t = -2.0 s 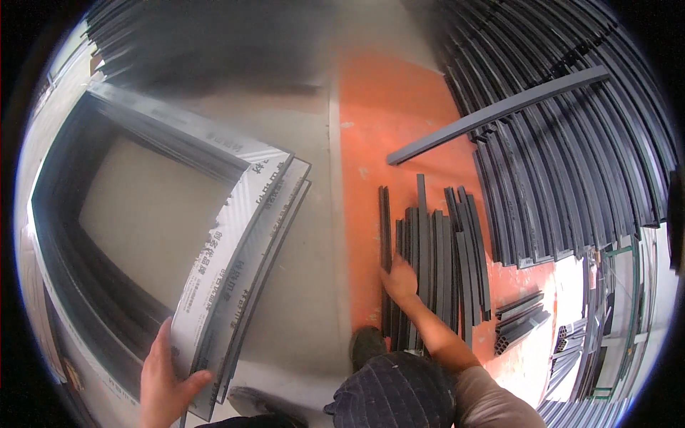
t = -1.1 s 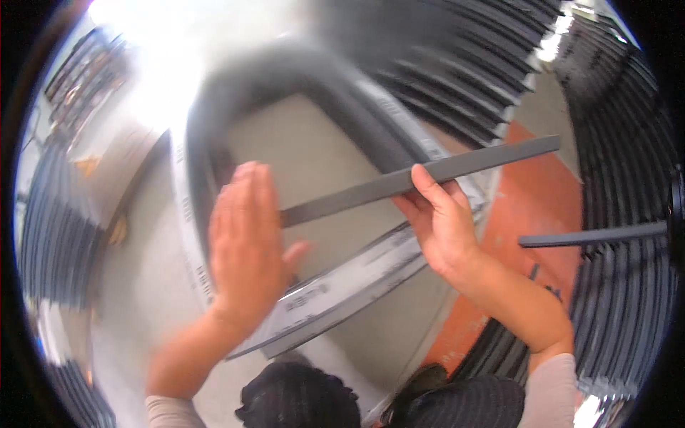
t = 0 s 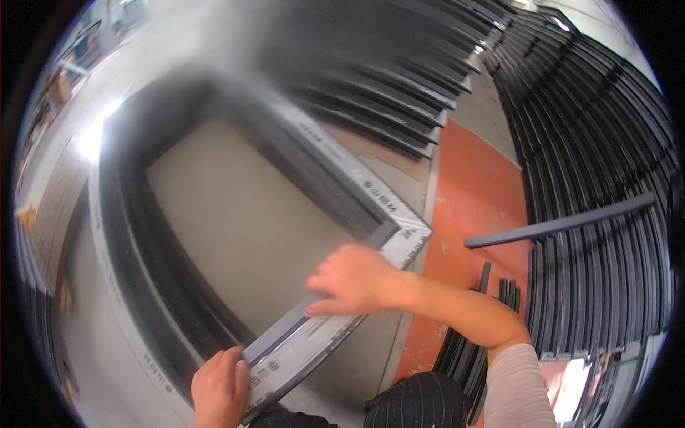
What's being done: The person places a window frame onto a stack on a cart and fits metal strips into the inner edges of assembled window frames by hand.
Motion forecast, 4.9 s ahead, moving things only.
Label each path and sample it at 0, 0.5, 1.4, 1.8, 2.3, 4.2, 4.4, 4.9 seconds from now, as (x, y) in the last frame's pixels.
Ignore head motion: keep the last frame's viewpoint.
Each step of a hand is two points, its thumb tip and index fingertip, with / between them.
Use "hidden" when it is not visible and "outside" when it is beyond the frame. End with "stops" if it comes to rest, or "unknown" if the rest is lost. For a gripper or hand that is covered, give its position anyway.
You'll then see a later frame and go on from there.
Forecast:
dark gray metal strip: (310, 304) (313, 288) (312, 332) (297, 333) (310, 322) (266, 226) (238, 244) (238, 244)
dark gray metal strip: hidden hidden hidden hidden hidden (552, 211) (478, 219) (322, 354)
window frame with white protective film: (241, 225) (241, 225) (233, 238) (221, 213) (226, 209) (214, 174) (204, 171) (204, 171)
left hand: (242, 366)/(241, 356) (232, 364)/(229, 347) (270, 427)/(232, 388) (279, 403)/(240, 381) (292, 396)/(256, 375) (233, 313)/(201, 270) (379, 334)/(352, 284) (320, 370)/(299, 364)
right hand: (313, 314)/(330, 290) (343, 314)/(345, 270) (367, 321)/(354, 302) (379, 313)/(355, 285) (384, 309)/(349, 287) (570, 204)/(569, 196) (515, 178)/(509, 169) (343, 345)/(337, 323)

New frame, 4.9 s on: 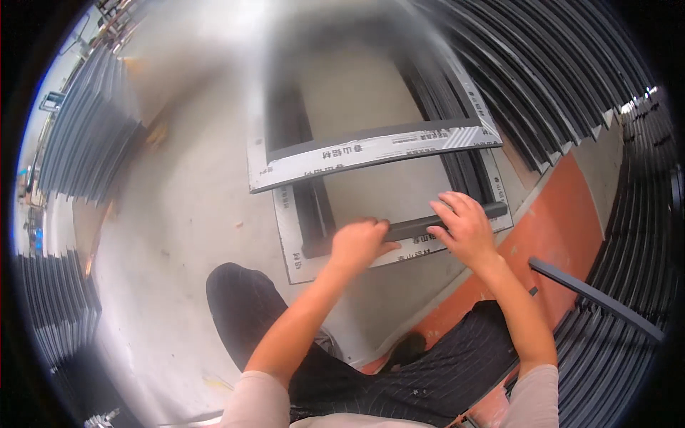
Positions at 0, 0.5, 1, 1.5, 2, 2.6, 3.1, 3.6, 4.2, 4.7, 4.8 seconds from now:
dark gray metal strip: (409, 228) (412, 229) (428, 210) (432, 201) (419, 213) (409, 218) (411, 217) (411, 221) (415, 222) (423, 221) (421, 216)
left hand: (394, 245)/(379, 233) (403, 242)/(387, 233) (391, 216)/(377, 219) (394, 208)/(380, 214) (389, 210)/(374, 215) (386, 216)/(377, 222) (384, 223)/(378, 219) (393, 227)/(378, 230) (394, 229)/(379, 231) (397, 231)/(386, 228) (387, 227)/(376, 222)
right hand: (433, 224)/(438, 205) (421, 228)/(438, 225) (406, 209)/(424, 208) (406, 201)/(424, 202) (403, 204)/(421, 211) (411, 213)/(422, 216) (425, 245)/(426, 209) (434, 252)/(427, 205) (438, 216)/(441, 216) (444, 245)/(449, 209) (442, 239)/(444, 208)

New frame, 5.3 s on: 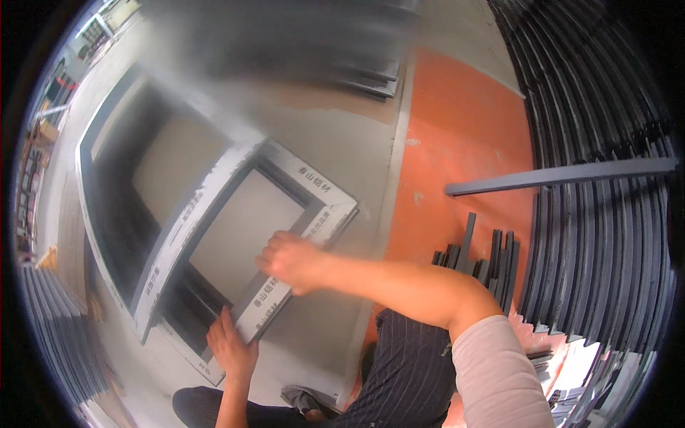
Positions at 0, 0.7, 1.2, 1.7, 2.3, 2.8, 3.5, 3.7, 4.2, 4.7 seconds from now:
dark gray metal strip: (273, 263) (252, 263) (215, 217) (224, 211) (230, 225) (224, 251) stops
dark gray metal strip: hidden hidden hidden (458, 275) (464, 191) (315, 233) (298, 275) (293, 282) (300, 268) (308, 273)
window frame with white protective film: (214, 219) (187, 220) (177, 188) (189, 181) (188, 192) (189, 215) stops
left hand: (252, 338)/(226, 309) (236, 340)/(208, 310) (194, 294)/(173, 264) (203, 289)/(182, 261) (224, 290)/(192, 264) (273, 320)/(252, 304) (263, 325)/(252, 313) (262, 326)/(250, 319) (260, 317)/(250, 309) (268, 317)/(261, 315)
right hand: (295, 286)/(272, 263) (265, 262)/(256, 258) (423, 187)/(429, 178) (455, 283)/(468, 281) (467, 231)/(472, 214) (276, 280)/(284, 276) (286, 292)/(287, 277) (282, 294)/(282, 279) (286, 288)/(284, 275) (290, 288)/(290, 274)

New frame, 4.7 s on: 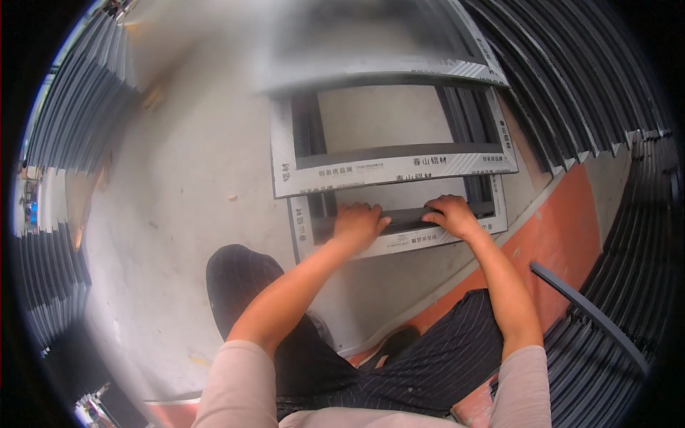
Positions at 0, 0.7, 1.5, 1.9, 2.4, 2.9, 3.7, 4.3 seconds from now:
dark gray metal strip: (405, 216) (404, 221) (405, 222) (429, 210) (419, 204) (426, 204) (524, 230) (524, 230)
left hand: (386, 223)/(374, 216) (372, 255)/(376, 219) (362, 251)/(354, 220) (367, 243)/(350, 219) (360, 210)/(343, 225) (367, 202)/(358, 206) (322, 153)/(325, 160) (337, 188)/(335, 191)
right hand: (425, 217)/(429, 207) (422, 219)/(427, 218) (424, 218)/(434, 217) (416, 215)/(427, 213) (413, 217)/(428, 215) (430, 195)/(439, 208) (440, 362)/(437, 362) (382, 379)/(379, 380)

